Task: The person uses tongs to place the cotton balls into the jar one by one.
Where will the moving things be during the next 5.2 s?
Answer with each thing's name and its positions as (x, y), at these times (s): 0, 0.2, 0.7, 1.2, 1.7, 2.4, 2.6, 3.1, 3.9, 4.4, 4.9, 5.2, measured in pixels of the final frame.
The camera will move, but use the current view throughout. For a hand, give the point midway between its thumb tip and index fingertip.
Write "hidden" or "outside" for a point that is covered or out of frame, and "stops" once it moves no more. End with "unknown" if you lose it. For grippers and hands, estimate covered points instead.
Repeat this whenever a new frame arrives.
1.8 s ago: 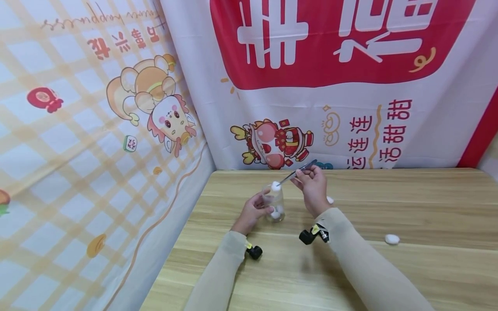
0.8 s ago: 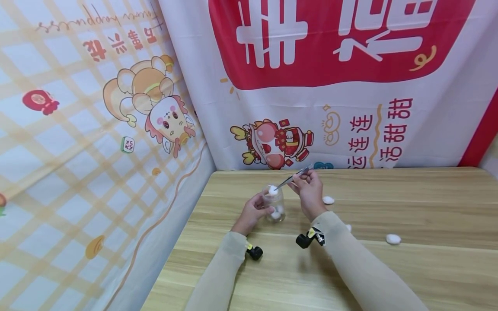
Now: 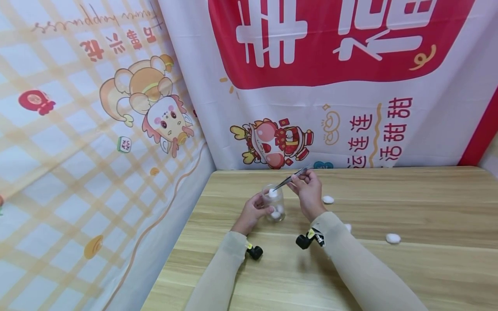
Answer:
metal tweezers: (290, 179) (290, 179) (290, 179) (296, 176) (301, 174) (307, 175) (310, 175) (321, 176) (332, 177) (339, 179) (343, 181) (345, 182)
white cotton ball: (272, 193) (272, 195) (273, 198) (274, 205) stops
right hand: (291, 174) (290, 174) (293, 173) (297, 171) (300, 171) (307, 171) (311, 171) (322, 172) (332, 172) (338, 174) (341, 176) (343, 178)

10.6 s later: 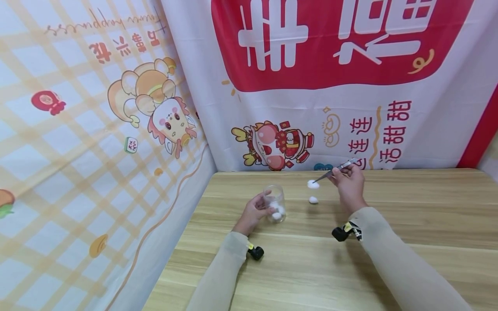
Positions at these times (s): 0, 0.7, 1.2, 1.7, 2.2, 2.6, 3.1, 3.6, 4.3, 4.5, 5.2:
metal tweezers: (332, 172) (326, 170) (321, 170) (316, 170) (312, 170) (307, 170) (302, 170) (297, 173) (295, 176) stops
white cotton ball: (314, 184) (306, 184) (301, 184) (297, 183) (292, 184) (288, 184) (282, 184) (277, 185) (276, 190) stops
right hand: (332, 167) (325, 167) (319, 166) (315, 166) (311, 166) (307, 165) (302, 165) (296, 167) (294, 172) stops

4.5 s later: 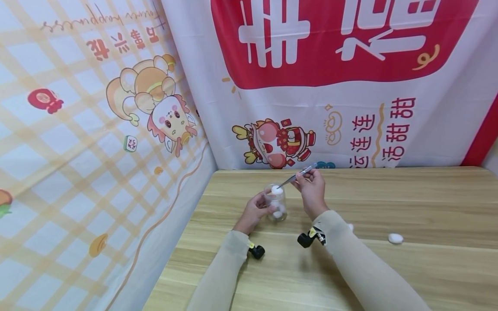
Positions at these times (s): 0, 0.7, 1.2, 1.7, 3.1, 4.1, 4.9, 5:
metal tweezers: (296, 175) (298, 177) (301, 176) (305, 176) (328, 178) (332, 180) (331, 184) (330, 184)
white cotton ball: (277, 189) (278, 190) (275, 204) (275, 204) hidden hidden hidden hidden
right hand: (295, 171) (298, 172) (301, 171) (306, 171) (326, 172) (328, 177) (326, 180) (326, 181)

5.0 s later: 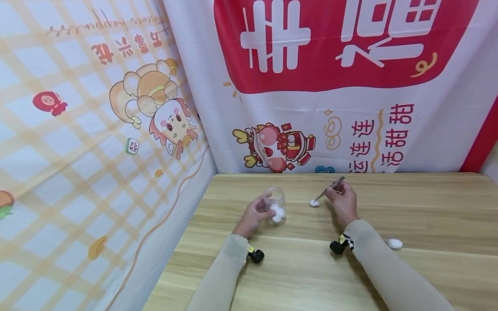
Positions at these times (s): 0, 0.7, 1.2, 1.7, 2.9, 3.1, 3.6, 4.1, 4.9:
metal tweezers: (330, 188) (331, 192) (335, 189) (335, 186) (331, 178) (330, 178) (327, 177) (321, 178) (313, 176)
white cotton ball: (314, 203) (315, 203) (317, 201) (317, 197) (313, 187) (311, 187) (306, 187) (301, 187) (293, 187)
right hand: (326, 185) (329, 187) (332, 186) (334, 181) (333, 172) (331, 172) (326, 172) (320, 173) (313, 172)

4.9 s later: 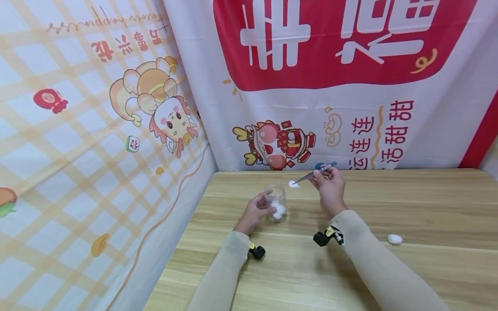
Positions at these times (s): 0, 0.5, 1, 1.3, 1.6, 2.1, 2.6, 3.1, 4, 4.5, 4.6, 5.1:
metal tweezers: (314, 174) (308, 175) (304, 174) (301, 175) (298, 175) (297, 176) (297, 178) (298, 178) (300, 178) stops
white cotton ball: (293, 184) (288, 185) (283, 185) (281, 186) (280, 186) (278, 187) (277, 189) (278, 189) (279, 190) (281, 188) (281, 188) (279, 204)
right hand: (313, 169) (308, 170) (304, 170) (301, 170) (299, 170) (298, 170) (297, 172) (298, 173) (300, 173) stops

